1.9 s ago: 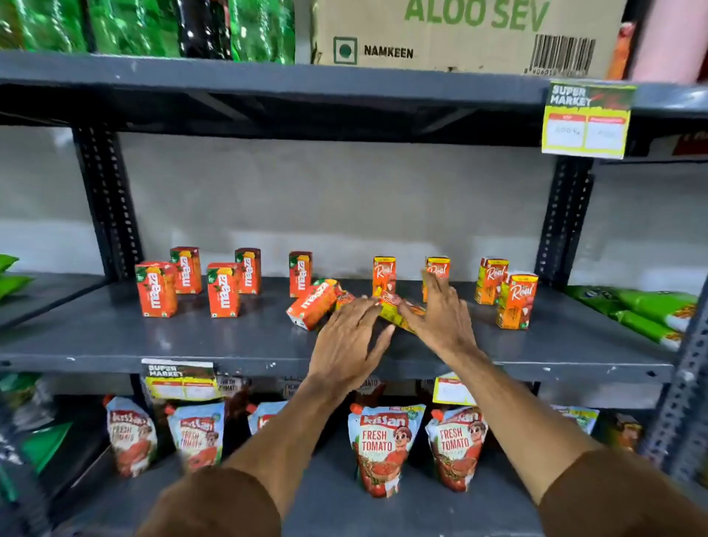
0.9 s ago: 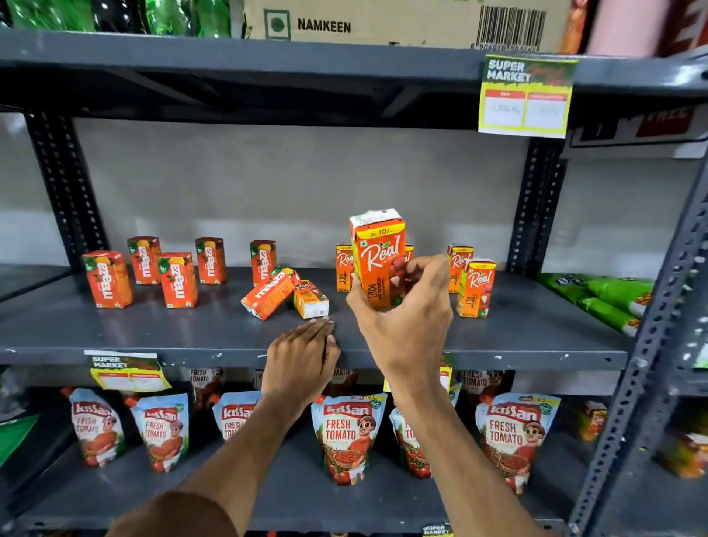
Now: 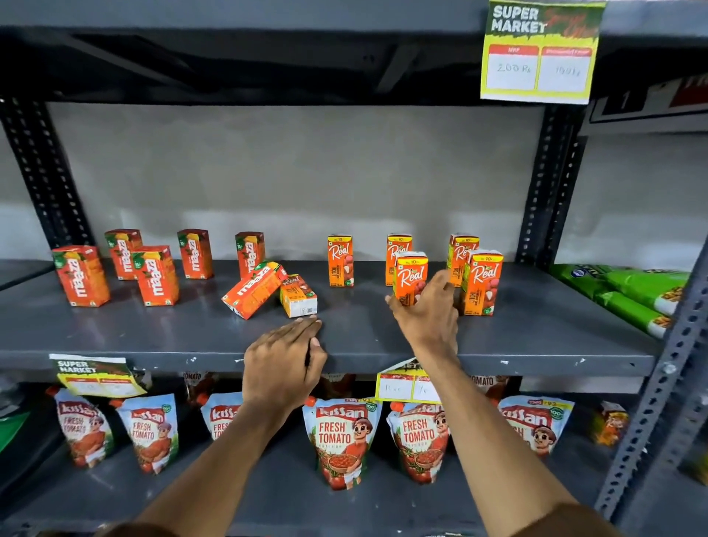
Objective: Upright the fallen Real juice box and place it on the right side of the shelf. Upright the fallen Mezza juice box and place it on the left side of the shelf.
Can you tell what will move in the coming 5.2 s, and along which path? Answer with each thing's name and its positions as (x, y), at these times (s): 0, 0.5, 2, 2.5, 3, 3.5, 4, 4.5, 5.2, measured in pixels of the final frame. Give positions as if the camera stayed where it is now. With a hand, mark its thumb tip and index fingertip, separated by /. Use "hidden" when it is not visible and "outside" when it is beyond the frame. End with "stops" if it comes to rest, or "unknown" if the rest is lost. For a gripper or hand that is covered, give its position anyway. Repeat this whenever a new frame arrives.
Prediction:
red Maaza juice box: (254, 289) (254, 289) (207, 253) (237, 277) (231, 275) stops
orange Real juice box: (298, 296) (298, 296) (298, 296) (298, 296) (298, 296) (291, 291) (277, 224) (289, 232) (338, 277)
left hand: (313, 339)/(313, 328) (266, 324)/(271, 305) (205, 339)/(206, 333) (205, 340)/(208, 334) (211, 327)/(206, 335) (265, 327)/(256, 344) (265, 326)/(266, 330) stops
right hand: (386, 295)/(435, 273) (314, 276)/(346, 264) (201, 271)/(214, 256) (234, 288)/(249, 281) (248, 280)/(279, 244) (282, 302)/(290, 312) (238, 249)/(287, 233) (252, 256)/(301, 245) (310, 298)/(355, 278)

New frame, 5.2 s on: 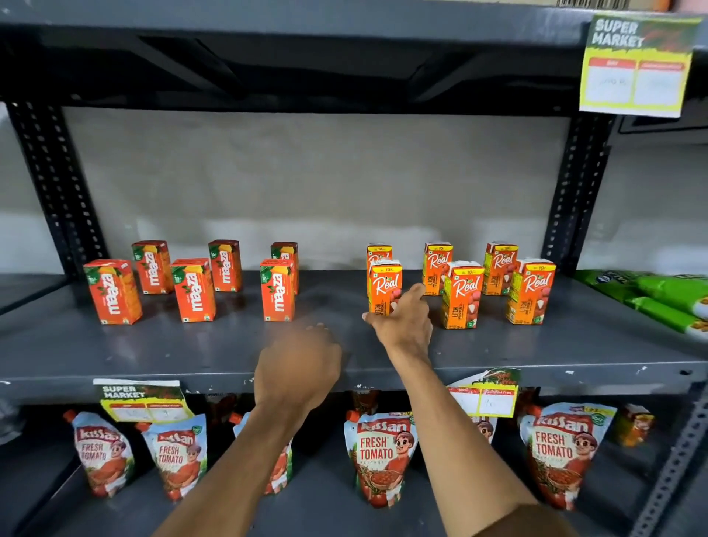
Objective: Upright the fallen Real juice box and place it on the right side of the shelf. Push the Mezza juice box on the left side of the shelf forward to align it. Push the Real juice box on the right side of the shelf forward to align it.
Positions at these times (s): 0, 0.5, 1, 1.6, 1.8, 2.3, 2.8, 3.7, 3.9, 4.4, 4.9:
left hand: (328, 341)/(325, 344) (302, 325)/(292, 290) (221, 302)/(163, 294) (217, 308)/(174, 296) (218, 309)/(177, 296) (217, 310)/(179, 295) (126, 291)/(95, 281) (115, 307)/(89, 302) (86, 299)/(60, 276) (316, 299)/(309, 277) (410, 315)/(364, 298)
right hand: (362, 310)/(405, 288) (310, 314)/(350, 290) (241, 306)/(296, 289) (249, 310)/(292, 289) (248, 311)/(291, 288) (249, 310)/(290, 290) (129, 292)/(152, 263) (112, 309)/(121, 297) (108, 306)/(132, 270) (327, 296)/(352, 257) (430, 325)/(486, 289)

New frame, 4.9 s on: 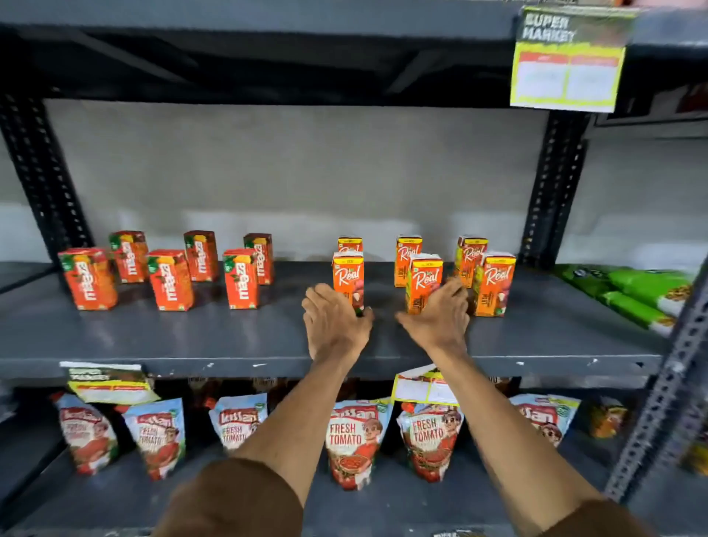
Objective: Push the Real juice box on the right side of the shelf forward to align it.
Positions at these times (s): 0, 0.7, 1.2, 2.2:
left hand: (372, 306)/(327, 289) (368, 304)/(333, 292) (398, 298)/(357, 280) (501, 298)/(486, 295)
right hand: (392, 316)/(448, 282) (392, 307)/(429, 284) (428, 296)/(483, 270) (487, 297)/(511, 288)

